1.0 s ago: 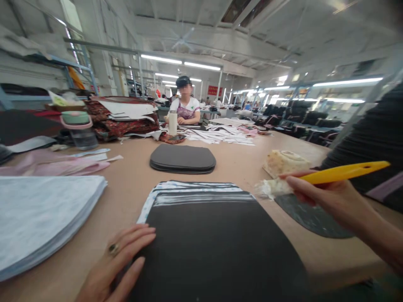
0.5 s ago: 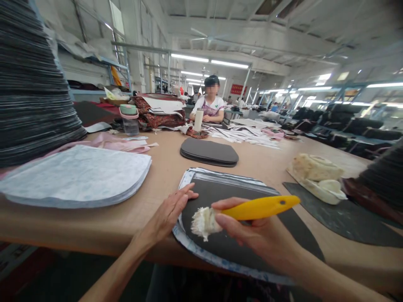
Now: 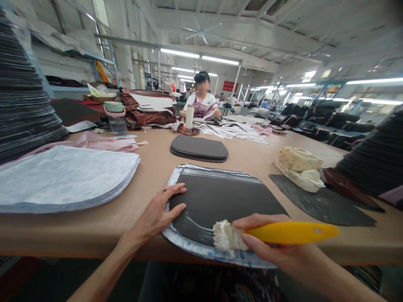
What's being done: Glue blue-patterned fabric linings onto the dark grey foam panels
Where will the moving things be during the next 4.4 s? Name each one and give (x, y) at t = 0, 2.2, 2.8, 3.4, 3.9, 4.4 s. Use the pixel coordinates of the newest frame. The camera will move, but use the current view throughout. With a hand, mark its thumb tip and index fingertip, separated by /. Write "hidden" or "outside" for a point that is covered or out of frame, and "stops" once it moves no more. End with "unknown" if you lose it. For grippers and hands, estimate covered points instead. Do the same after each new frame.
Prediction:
yellow-handled glue brush: (274, 233) (152, 209) (105, 180) (110, 183) (116, 181) (125, 180)
blue-patterned fabric lining: (66, 174) (43, 180) (34, 179) (37, 184) (45, 182) hidden
left hand: (183, 204)/(186, 186) (112, 170)/(106, 180) (67, 162)/(78, 165) (57, 164)/(67, 164) (33, 145)/(40, 149) unknown
right hand: (240, 236)/(233, 234) (119, 210)/(123, 208) (95, 181)/(93, 181) (115, 188)/(101, 186) (114, 188)/(109, 182) (116, 189)/(118, 188)

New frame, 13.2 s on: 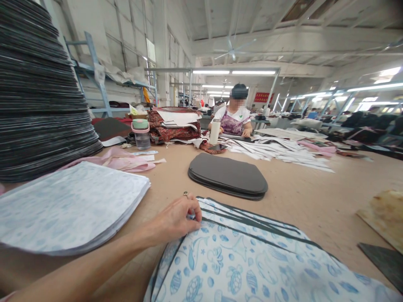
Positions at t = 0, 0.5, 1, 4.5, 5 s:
blue-patterned fabric lining: (252, 268) (250, 270) (255, 273) outside outside
left hand: (196, 227)/(199, 225) (195, 224)/(201, 213) (194, 222)/(199, 211) outside/(242, 263) (211, 276)/(214, 234)

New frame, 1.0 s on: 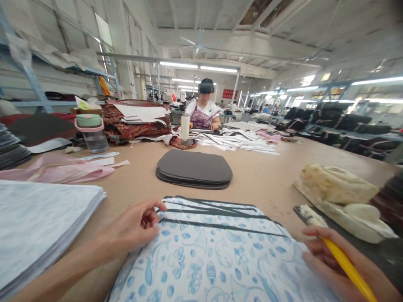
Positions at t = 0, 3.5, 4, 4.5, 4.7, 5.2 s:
yellow-handled glue brush: (337, 254) hidden outside (273, 293) (285, 289) outside
blue-patterned fabric lining: (220, 264) outside stops
left hand: (157, 230)/(165, 215) outside/(205, 262) (177, 284)/(181, 237) (173, 258)/(176, 220) (171, 252)/(173, 218) (171, 242)/(173, 213)

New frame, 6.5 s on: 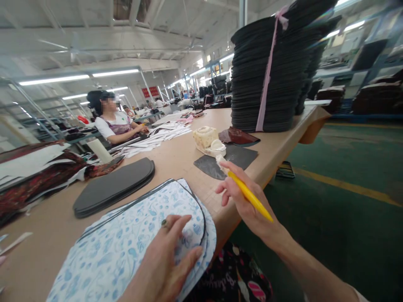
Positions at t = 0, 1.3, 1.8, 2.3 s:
yellow-handled glue brush: (243, 188) (273, 228) (240, 233) (226, 277)
blue-patterned fabric lining: (132, 247) (133, 243) (122, 251) (118, 261)
left hand: (193, 244)/(191, 221) (191, 218)/(194, 206) (184, 211)/(181, 216) (183, 211)/(180, 217)
right hand: (227, 178)/(220, 163) (234, 212)/(228, 202) (211, 222)/(210, 219) (212, 257)/(203, 260)

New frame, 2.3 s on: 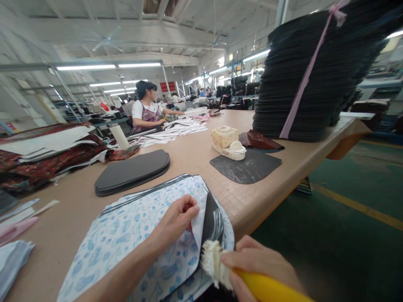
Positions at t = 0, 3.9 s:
blue-patterned fabric lining: (139, 242) (150, 233)
left hand: (202, 207)/(198, 212) (129, 244)/(134, 217)

